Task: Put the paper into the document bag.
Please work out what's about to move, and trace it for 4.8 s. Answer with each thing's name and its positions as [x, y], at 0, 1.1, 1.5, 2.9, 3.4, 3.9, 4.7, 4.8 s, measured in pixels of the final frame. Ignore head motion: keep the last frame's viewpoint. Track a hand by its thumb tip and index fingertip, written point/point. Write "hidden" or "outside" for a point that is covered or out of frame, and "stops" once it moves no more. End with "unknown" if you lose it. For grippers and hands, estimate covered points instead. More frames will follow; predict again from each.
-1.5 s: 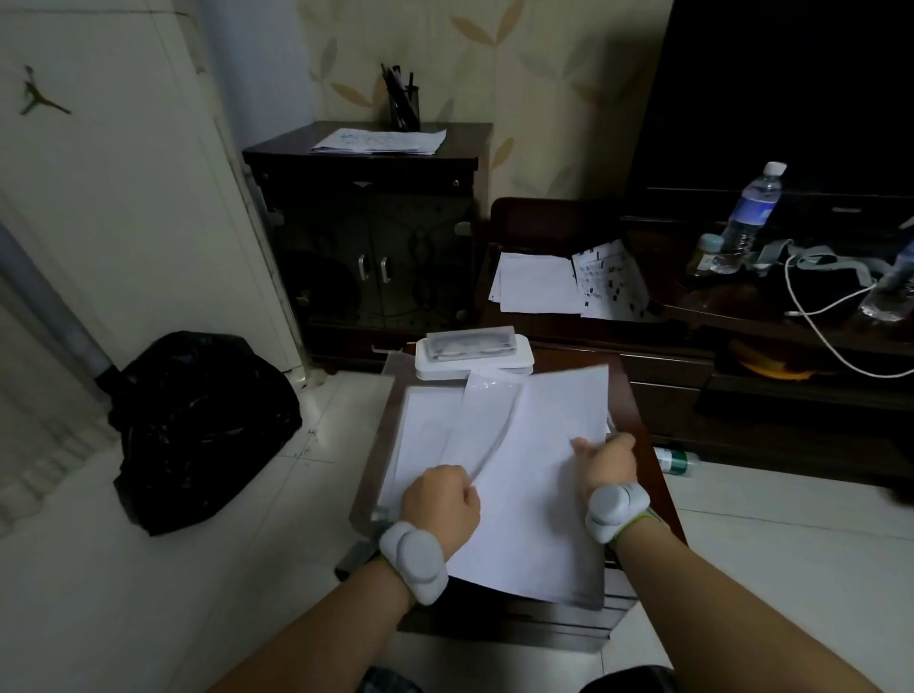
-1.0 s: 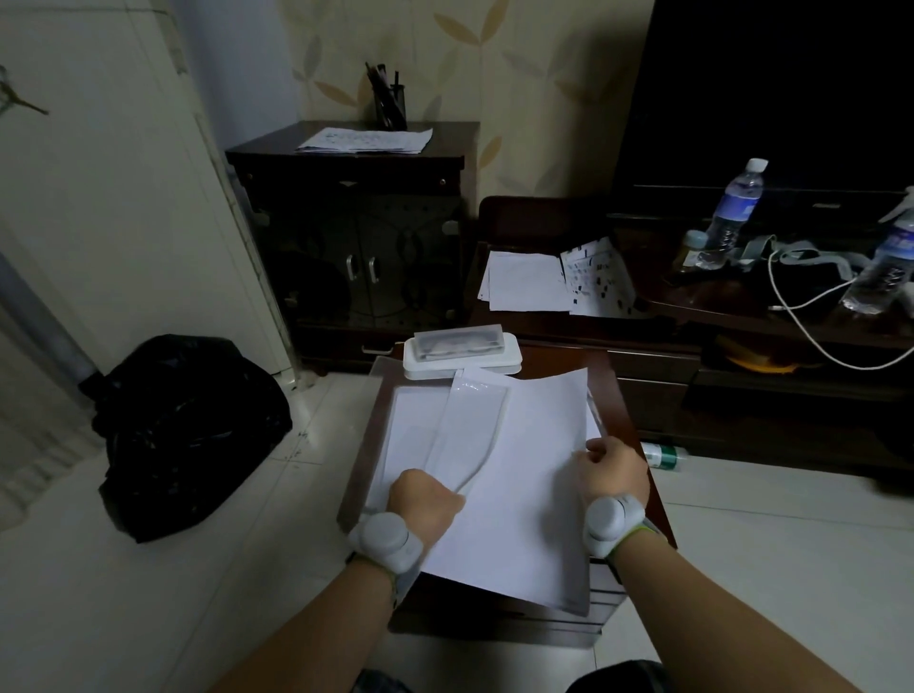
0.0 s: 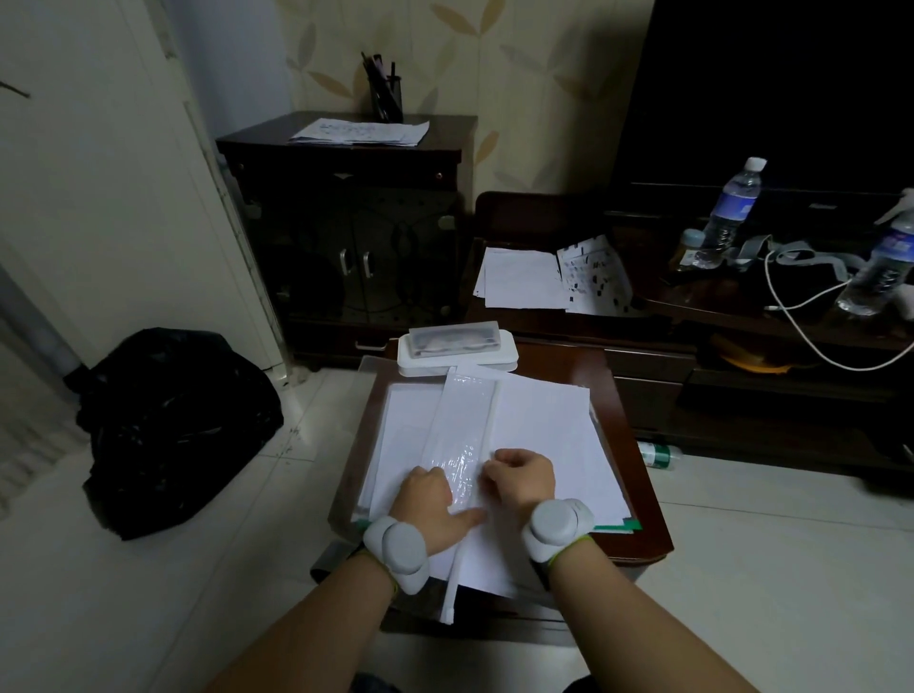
white paper sheet: [514, 454] [514, 454] [514, 454] [514, 454] [514, 454] [516, 477] [505, 481] [511, 475]
left hand: [484, 506]/[450, 496] [470, 495]/[447, 500] [469, 495]/[448, 501] [457, 472]/[430, 488] [428, 450]/[426, 441] [437, 464]/[428, 486] [437, 465]/[437, 473] [436, 466]/[436, 472]
right hand: [476, 472]/[478, 462] [468, 463]/[463, 476] [475, 469]/[463, 475] [453, 460]/[472, 478] [471, 468]/[474, 477] [540, 472]/[586, 467] [560, 450]/[561, 461] [570, 444]/[564, 447]

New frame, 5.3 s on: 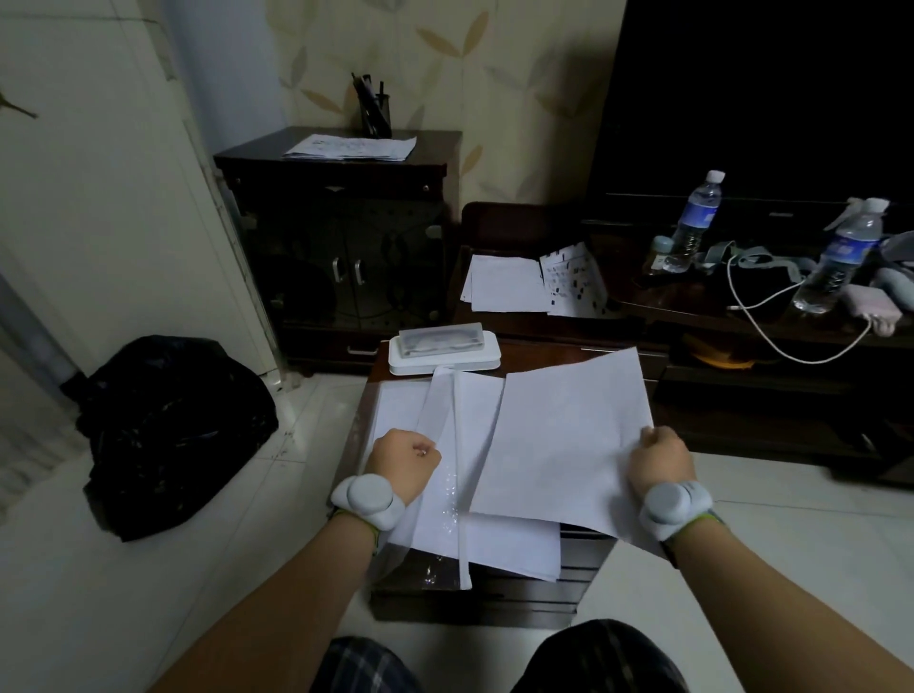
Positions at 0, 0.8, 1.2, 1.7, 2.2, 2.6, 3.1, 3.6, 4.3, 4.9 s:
white paper sheet: [567, 446] [489, 476] [456, 476] [386, 464] [379, 472] [379, 472] [378, 472] [379, 471] [368, 468] [341, 467]
white paper sheet: [493, 532] [493, 532] [493, 532] [493, 532] [493, 532] [493, 532] [500, 465] [526, 457] [521, 484] [458, 480]
left hand: [429, 452]/[436, 453] [421, 452]/[420, 470] [424, 454]/[418, 472] [433, 451]/[420, 474] [441, 445]/[444, 470] [431, 460]/[416, 473] [434, 457]/[417, 465] stops
right hand: [647, 430]/[644, 443] [553, 440]/[550, 451] [506, 444]/[501, 458] [466, 441]/[465, 458] [442, 449]/[434, 466] [514, 456]/[571, 450] [518, 460]/[552, 453] [598, 441]/[590, 434] [594, 452]/[588, 450] [509, 447]/[507, 450]

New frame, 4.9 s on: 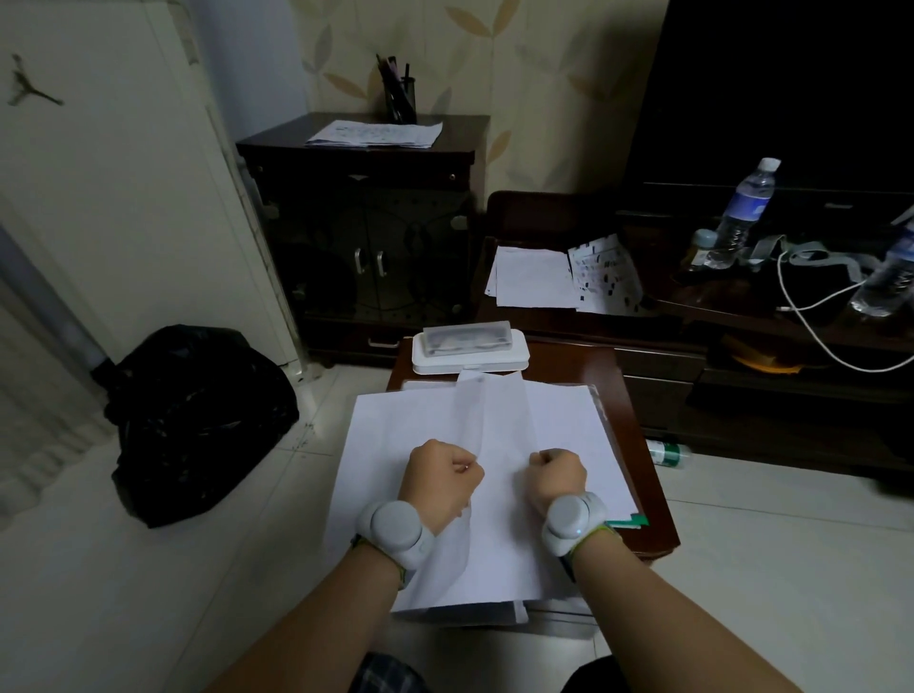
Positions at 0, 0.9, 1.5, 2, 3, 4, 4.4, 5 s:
white paper sheet: [486, 493] [400, 477] [414, 481] [418, 490] [419, 524] [401, 536] [396, 538] [351, 535]
white paper sheet: [568, 426] [568, 426] [568, 426] [536, 479] [586, 489] [596, 568] [555, 572] [482, 539]
right hand: [540, 458]/[536, 460] [478, 452]/[475, 458] [548, 464]/[600, 461] [558, 471]/[586, 458] [637, 430]/[629, 428] [633, 470]/[626, 465] [599, 464]/[594, 464] [551, 463]/[547, 464]

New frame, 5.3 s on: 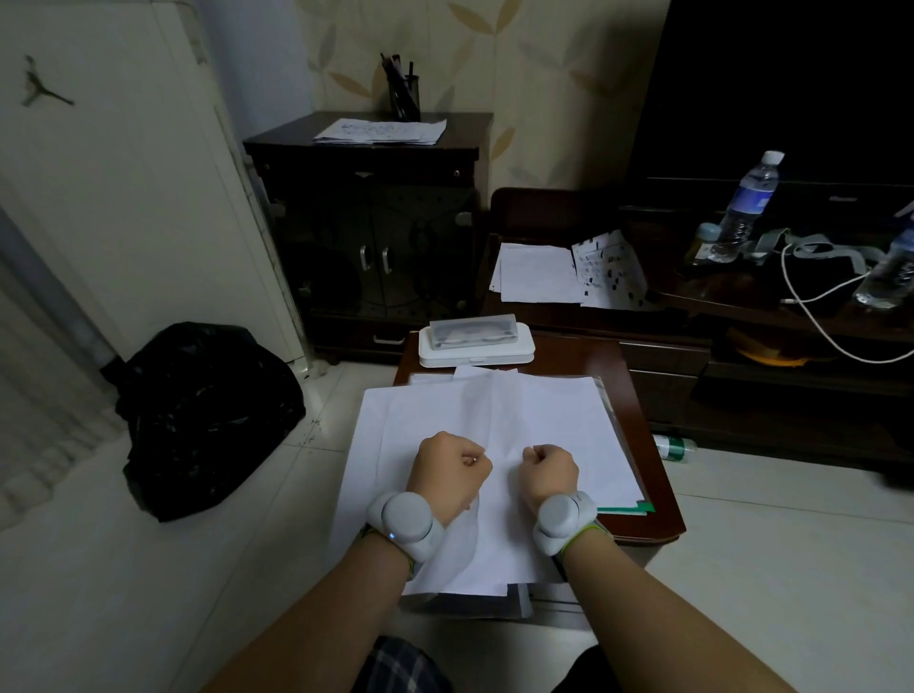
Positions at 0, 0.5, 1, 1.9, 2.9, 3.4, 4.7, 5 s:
white paper sheet: [471, 486] [444, 481] [427, 481] [418, 483] stops
white paper sheet: [564, 421] [564, 421] [564, 421] [564, 421] [564, 421] [564, 421] [539, 446] [573, 437]
left hand: [472, 460]/[456, 477] [474, 459]/[456, 473] [472, 459]/[454, 477] [470, 459]/[456, 479] [473, 465]/[457, 480] [476, 463]/[461, 484] [468, 458]/[464, 461] [466, 458]/[468, 462]
right hand: [534, 450]/[529, 455] [511, 440]/[504, 448] [506, 452]/[515, 470] [495, 453]/[504, 471] [551, 445]/[590, 435] [546, 459]/[587, 453] [591, 438]/[582, 438] [636, 425]/[630, 420]

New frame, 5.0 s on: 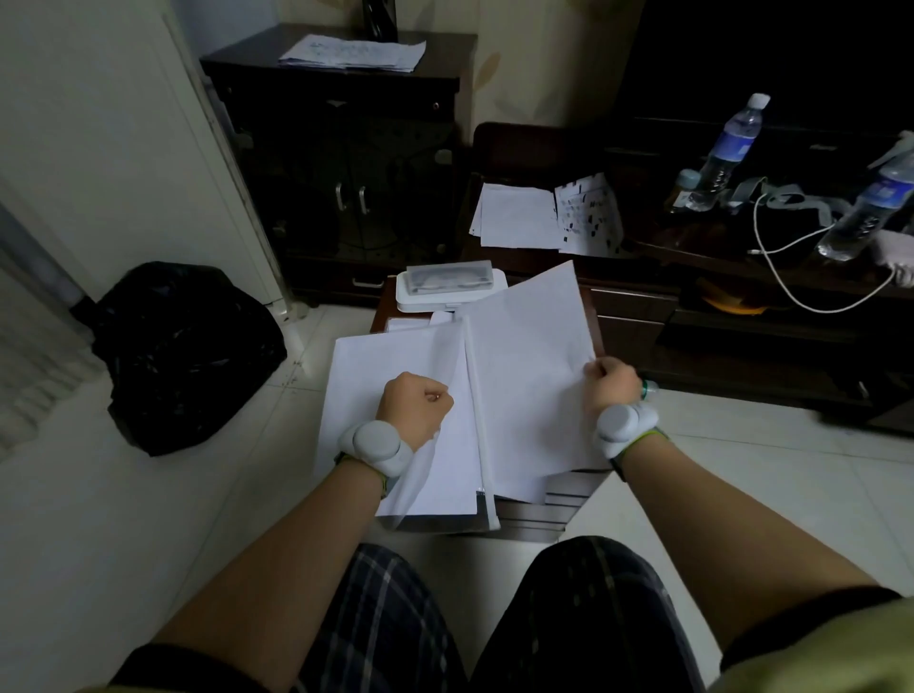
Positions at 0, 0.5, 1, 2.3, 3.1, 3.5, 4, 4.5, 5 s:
white paper sheet: [528, 379] [571, 370] [539, 382] [421, 336] [396, 338] [387, 337] [384, 348] [389, 349] [396, 350]
left hand: [438, 397]/[440, 401] [436, 395]/[434, 415] [448, 394]/[434, 420] [441, 391]/[428, 415] [438, 395]/[422, 413] [439, 396]/[426, 417] [441, 393]/[427, 415] [436, 399]/[425, 423] [437, 401]/[425, 423]
right hand: [595, 368]/[591, 363] [644, 386]/[636, 382] [600, 403]/[595, 406] [487, 394]/[485, 412] [476, 395]/[479, 409] [467, 395]/[472, 406] [455, 401]/[460, 418] [525, 388]/[558, 379] [525, 399]/[549, 390]

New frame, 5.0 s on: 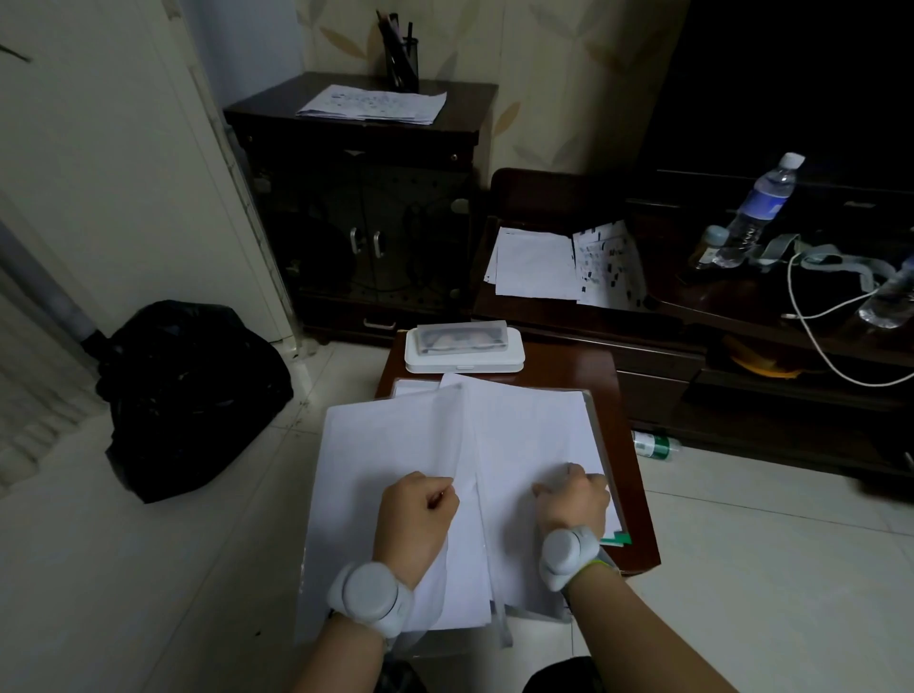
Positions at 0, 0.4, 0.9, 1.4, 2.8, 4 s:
white paper sheet: [391, 510] [391, 511] [389, 513] [386, 515] [342, 506] [327, 510]
white paper sheet: [517, 486] [512, 484] [551, 473] [579, 486] [478, 512] [444, 513]
left hand: [443, 490]/[429, 518] [446, 491]/[434, 515] [443, 488]/[437, 511] [443, 488]/[445, 506] [448, 488]/[437, 519] [436, 482]/[430, 509]
right hand: [541, 485]/[568, 473] [546, 487]/[561, 471] [624, 446]/[620, 445] [667, 474]/[661, 470] [538, 475]/[535, 474] [500, 478]/[507, 498]

